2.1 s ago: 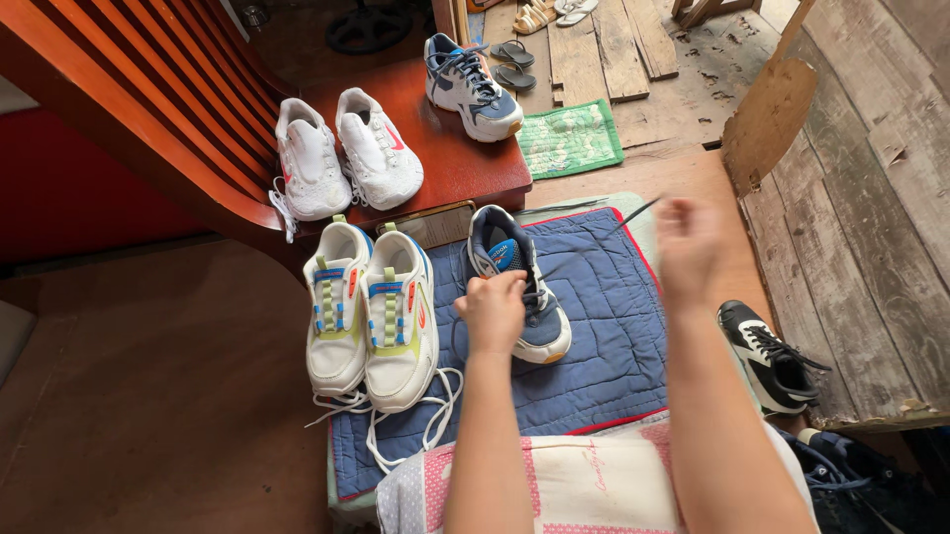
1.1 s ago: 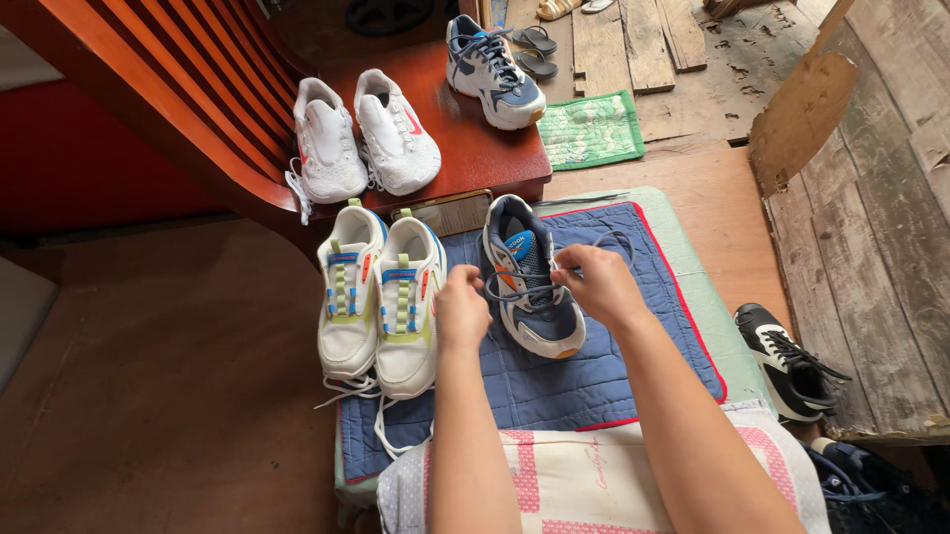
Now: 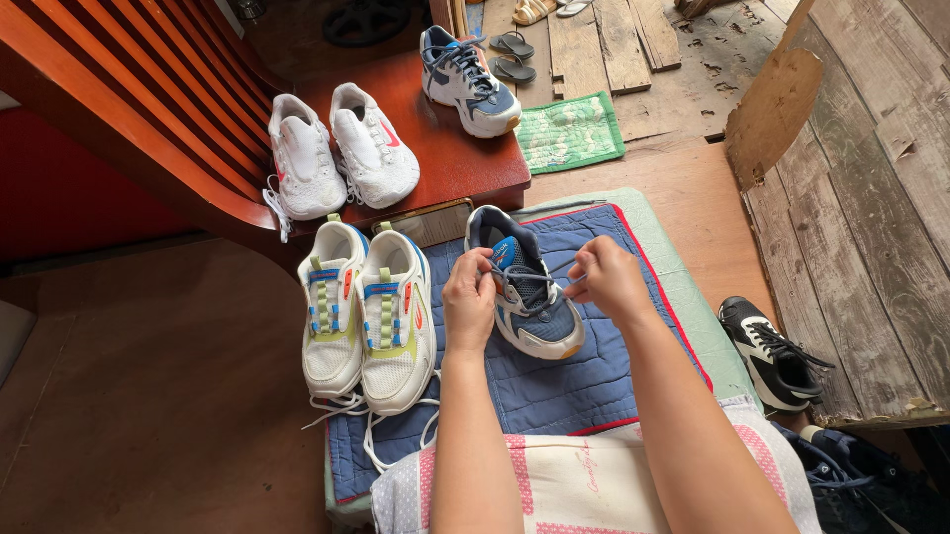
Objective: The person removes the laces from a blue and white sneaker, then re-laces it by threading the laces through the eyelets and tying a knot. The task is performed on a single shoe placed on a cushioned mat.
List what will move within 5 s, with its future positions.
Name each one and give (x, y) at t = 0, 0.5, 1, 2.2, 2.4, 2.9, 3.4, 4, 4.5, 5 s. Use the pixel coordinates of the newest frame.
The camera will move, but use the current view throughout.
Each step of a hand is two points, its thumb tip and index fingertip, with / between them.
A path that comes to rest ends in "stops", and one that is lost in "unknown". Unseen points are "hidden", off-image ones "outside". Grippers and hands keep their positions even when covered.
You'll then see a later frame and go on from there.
left hand: (487, 272)/(490, 256) (482, 271)/(492, 254) (514, 279)/(518, 276) (520, 287)/(517, 282) (521, 279)/(516, 282) (516, 292)/(518, 288) (515, 287)/(516, 283) (530, 284)/(529, 279) (538, 275)/(534, 278) (533, 277)/(526, 280)
right hand: (582, 253)/(577, 260) (617, 230)/(624, 215) (549, 268)/(551, 268) (543, 289)/(549, 281) (541, 290)/(548, 283) (542, 295)/(554, 286) (547, 275)/(553, 274) (555, 270)/(550, 265) stops

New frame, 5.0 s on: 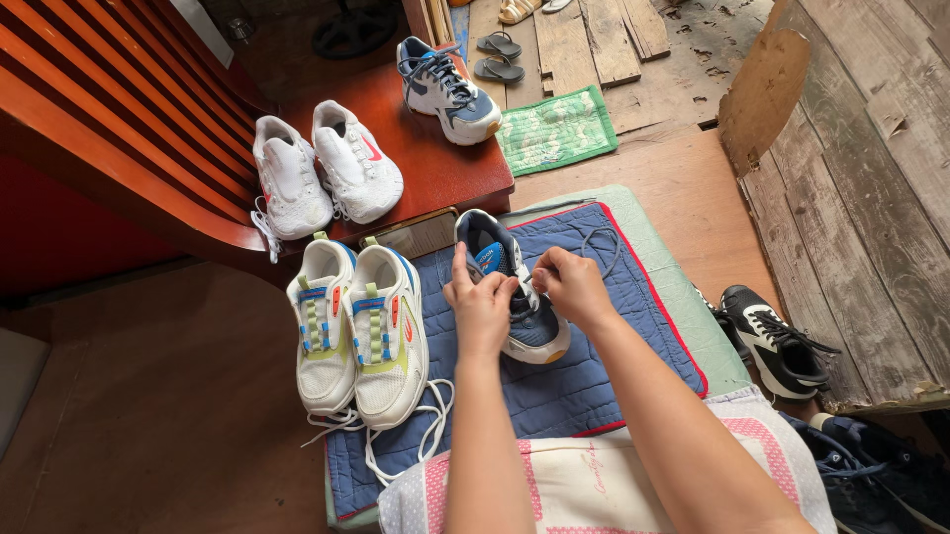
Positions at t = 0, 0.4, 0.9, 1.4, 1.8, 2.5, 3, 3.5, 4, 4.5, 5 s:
blue-gray shoelace: (525, 295) (515, 294) (509, 296) (510, 296) (511, 298) (507, 295) (498, 294) (493, 300) (500, 301) (506, 292) (513, 296)
left hand: (518, 282)/(511, 284) (497, 281)/(495, 280) (491, 293)/(486, 279) (491, 286)/(492, 287) (497, 294)/(498, 280) (480, 288)/(478, 272) (467, 298)/(473, 288) (462, 266)/(458, 259) (449, 270)/(433, 272) (465, 267)/(447, 264) (503, 283)/(506, 274)
right hand: (538, 270)/(538, 272) (536, 272)/(538, 272) (528, 301)/(523, 279) (530, 280)/(517, 275) (525, 289)/(509, 276) (534, 281)/(527, 253) (507, 299)/(506, 290) (501, 313)/(503, 303) (519, 323)/(520, 313) (521, 282)/(525, 281) (527, 297)/(528, 293)

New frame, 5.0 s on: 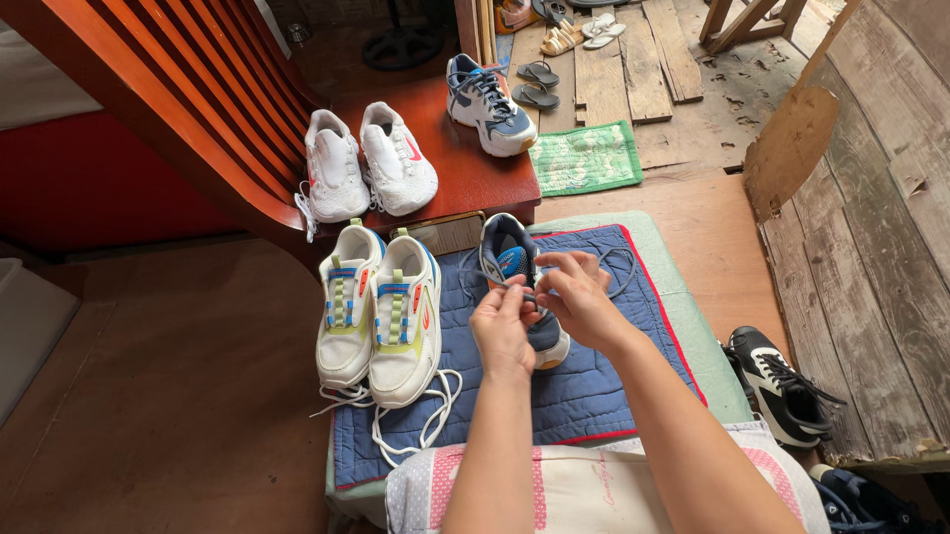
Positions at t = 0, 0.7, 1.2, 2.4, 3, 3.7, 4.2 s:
blue-gray shoelace: (528, 298) (519, 305) (507, 292) (528, 303) (521, 298) stops
left hand: (520, 286)/(523, 278) (425, 277)/(422, 264) (489, 280)/(490, 267) (426, 277)/(431, 267) (498, 277)/(497, 262) (492, 277)/(501, 269) (485, 280)/(497, 270)
right hand: (541, 301)/(543, 297) (553, 318)/(554, 316) (510, 300)/(511, 290) (608, 326)/(616, 322) (524, 288)/(522, 278) (528, 293)/(528, 289) (524, 289)/(522, 287)

